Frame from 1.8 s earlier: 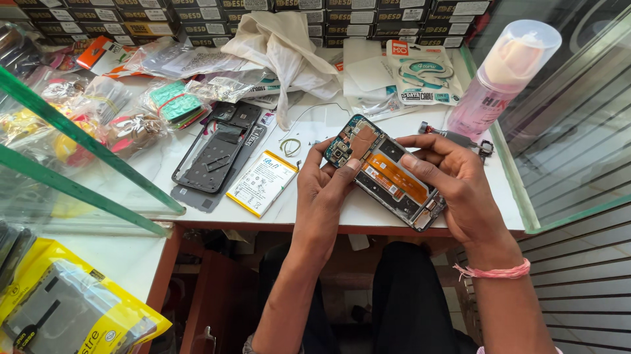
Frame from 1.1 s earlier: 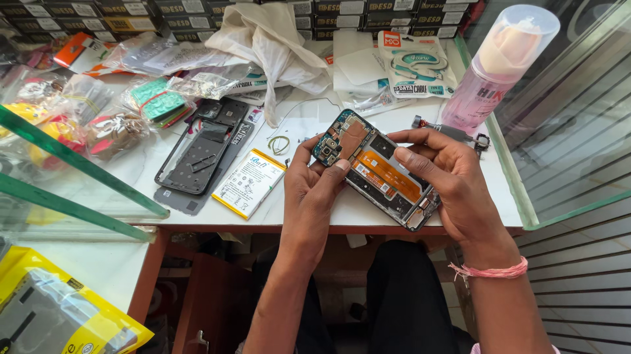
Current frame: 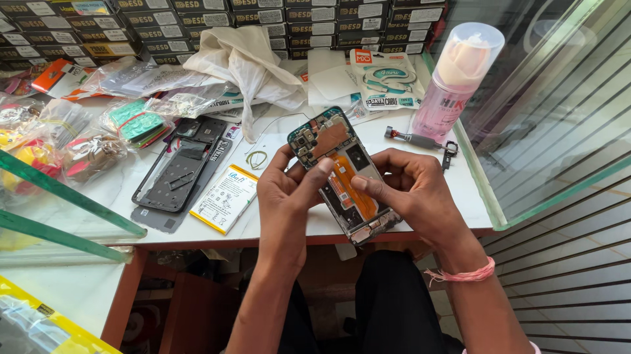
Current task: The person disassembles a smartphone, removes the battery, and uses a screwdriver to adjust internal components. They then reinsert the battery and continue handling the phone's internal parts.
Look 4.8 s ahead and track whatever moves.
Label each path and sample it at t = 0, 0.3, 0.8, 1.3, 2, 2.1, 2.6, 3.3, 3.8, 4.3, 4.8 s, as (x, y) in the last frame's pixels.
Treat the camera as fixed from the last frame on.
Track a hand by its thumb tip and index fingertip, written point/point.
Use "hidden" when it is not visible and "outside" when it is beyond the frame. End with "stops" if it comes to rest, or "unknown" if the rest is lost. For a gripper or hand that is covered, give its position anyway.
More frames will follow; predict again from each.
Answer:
opened smartphone chassis with orange flex cable: (343, 175) (358, 178) (385, 175) (376, 173) (372, 198) (368, 199) (367, 202) (369, 201) (371, 201) (370, 203) (355, 206)
left hand: (326, 164)/(319, 142) (343, 161)/(342, 138) (333, 156)/(321, 130) (273, 178)/(267, 160) (355, 157)/(357, 142) (355, 152)/(360, 141) (336, 147)/(355, 146) (336, 149)/(349, 168) (344, 156)/(356, 155) (347, 154)/(355, 160) (330, 148)/(339, 154)
right hand: (358, 182)/(356, 171) (363, 176)/(354, 167) (388, 155)/(376, 160) (403, 145)/(375, 153) (390, 163)/(365, 170) (385, 161)/(363, 175) (380, 164)/(356, 178) (380, 161)/(359, 176) (382, 158)/(359, 171) (377, 167)/(360, 176) (364, 174)/(359, 188)

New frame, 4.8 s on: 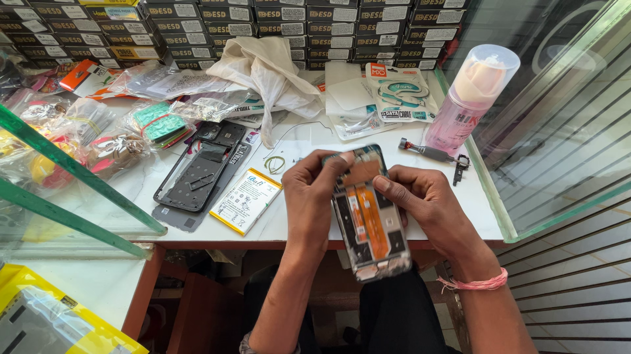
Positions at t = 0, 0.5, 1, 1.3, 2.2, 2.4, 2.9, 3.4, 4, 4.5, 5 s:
opened smartphone chassis with orange flex cable: (368, 212) (374, 196) (385, 205) (394, 190) (380, 197) (374, 197) (384, 190) (392, 188) (384, 182) stops
small dark charging-port circuit board: (299, 165) (299, 165) (299, 165) (299, 165) (299, 165) (299, 165) (299, 165) (299, 165) (360, 193) (383, 232) (392, 232)
left hand: (347, 156)/(354, 162) (344, 154)/(353, 153) (350, 154)/(367, 161) (343, 153)/(353, 141) (290, 162)/(304, 198) (293, 160)/(310, 198) (268, 165)/(287, 198) (292, 167)/(282, 160) (344, 206)/(343, 187) (365, 235)/(374, 221) (374, 232)/(376, 221)
right hand: (377, 182)/(371, 196) (388, 178)/(377, 179) (394, 167)/(374, 167) (415, 153)/(392, 155) (400, 161)/(384, 161) (389, 165)/(378, 149) (404, 161)/(393, 144) (413, 157)/(401, 141) (413, 159)/(405, 135) stops

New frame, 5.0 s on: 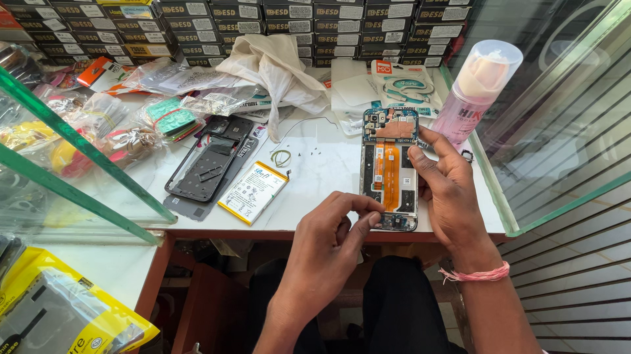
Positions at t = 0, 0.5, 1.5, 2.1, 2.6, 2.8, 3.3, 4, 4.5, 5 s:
opened smartphone chassis with orange flex cable: (389, 170) (390, 169) (363, 181) stops
small dark charging-port circuit board: (394, 220) (399, 222) (355, 203) (375, 198) (379, 186) (379, 183) (379, 182) (366, 173) stops
small dark screwdriver with red band: (434, 147) (434, 147) (434, 147) (434, 147) (434, 147) (434, 147) (434, 147) (423, 144) (422, 158) (393, 194)
left hand: (376, 221)/(378, 210) (385, 221)/(384, 212) (341, 216)/(349, 201) (361, 208)/(360, 199) (372, 184)/(372, 179) (368, 184)/(373, 179) (369, 185)/(372, 179) (358, 174)/(359, 163) (362, 179)/(360, 168) (352, 177)/(354, 161)
right hand: (417, 150)/(410, 130) (415, 149)/(409, 129) (392, 160)/(393, 160) (385, 203)/(379, 193) (383, 195)/(379, 180) (382, 193)/(378, 179) (383, 190)/(378, 176) (420, 154)/(429, 144) (447, 162)/(421, 148) (376, 196)/(376, 177)

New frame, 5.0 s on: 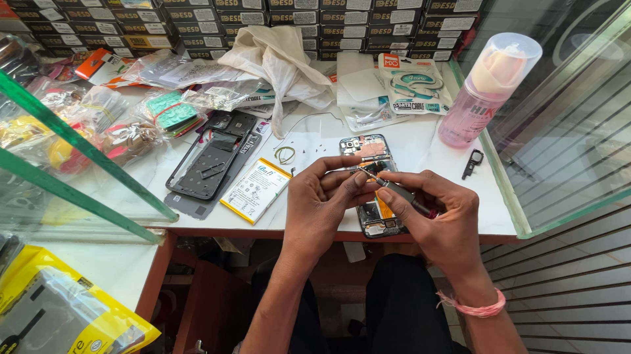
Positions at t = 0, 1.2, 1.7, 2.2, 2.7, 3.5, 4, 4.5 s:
small dark charging-port circuit board: (371, 169) (373, 168) (373, 166) (372, 168) (373, 168) (372, 169) (373, 169) (361, 159)
small dark screwdriver with red band: (402, 194) (406, 197) (405, 196) (406, 198) (407, 199) (405, 199) (407, 201) (426, 162)
right hand: (384, 196)/(384, 176) (384, 195)/(375, 172) (385, 196)/(375, 174) (382, 197)/(376, 174) (381, 198)/(374, 174) (378, 198)/(372, 174) (379, 202)/(373, 176) (426, 168)/(420, 146)

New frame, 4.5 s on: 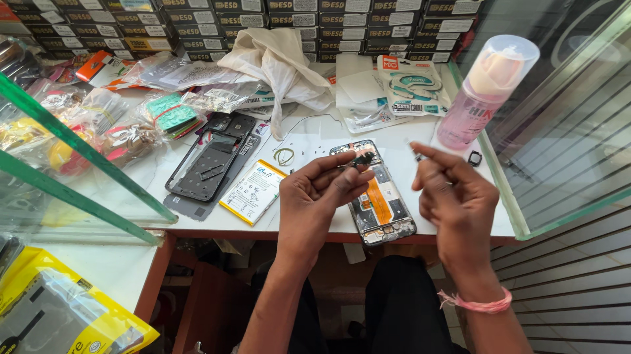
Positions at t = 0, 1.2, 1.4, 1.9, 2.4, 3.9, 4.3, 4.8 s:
opened smartphone chassis with orange flex cable: (373, 193) (366, 185) (367, 178) (400, 150) (396, 137) stops
small dark charging-port circuit board: (360, 160) (333, 147) (322, 144) (349, 153) (376, 170) (391, 194) stops
small dark screwdriver with red band: (424, 163) (456, 152) stops
left hand: (353, 173)/(355, 155) (323, 161)/(321, 144) (311, 158)/(315, 143) (344, 163)/(336, 144) (356, 174)/(358, 161) (381, 194)/(382, 178) (378, 195)/(375, 176) (379, 192)/(362, 164)
right hand: (424, 169)/(418, 148) (352, 223)/(397, 165) (360, 217)/(396, 167) (416, 147)/(400, 130) (400, 152)/(395, 122) (413, 186)/(388, 124) (407, 193)/(390, 125) (403, 192)/(392, 124)

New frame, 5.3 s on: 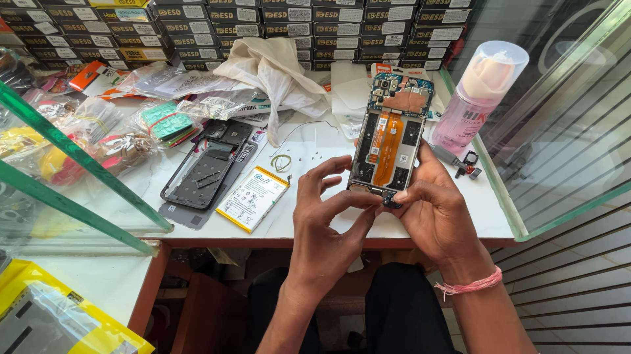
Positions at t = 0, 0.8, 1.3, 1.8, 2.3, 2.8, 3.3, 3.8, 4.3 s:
opened smartphone chassis with orange flex cable: (390, 141) (392, 141) (390, 142) (386, 142) (380, 143) (380, 142) (378, 145) stops
small dark charging-port circuit board: (388, 199) (392, 199) (393, 199) (382, 201) (377, 203) (377, 204) stops
left hand: (381, 209)/(380, 193) (373, 212)/(383, 196) (374, 213)/(386, 196) (378, 214)/(377, 189) (368, 209)/(345, 147) (372, 203)/(355, 168) (372, 201)/(365, 172) stops
right hand: (402, 195)/(387, 132) (408, 193)/(390, 129) (403, 185)/(391, 129) (394, 196)/(387, 131) (393, 201)/(382, 138) (386, 205)/(381, 138) stops

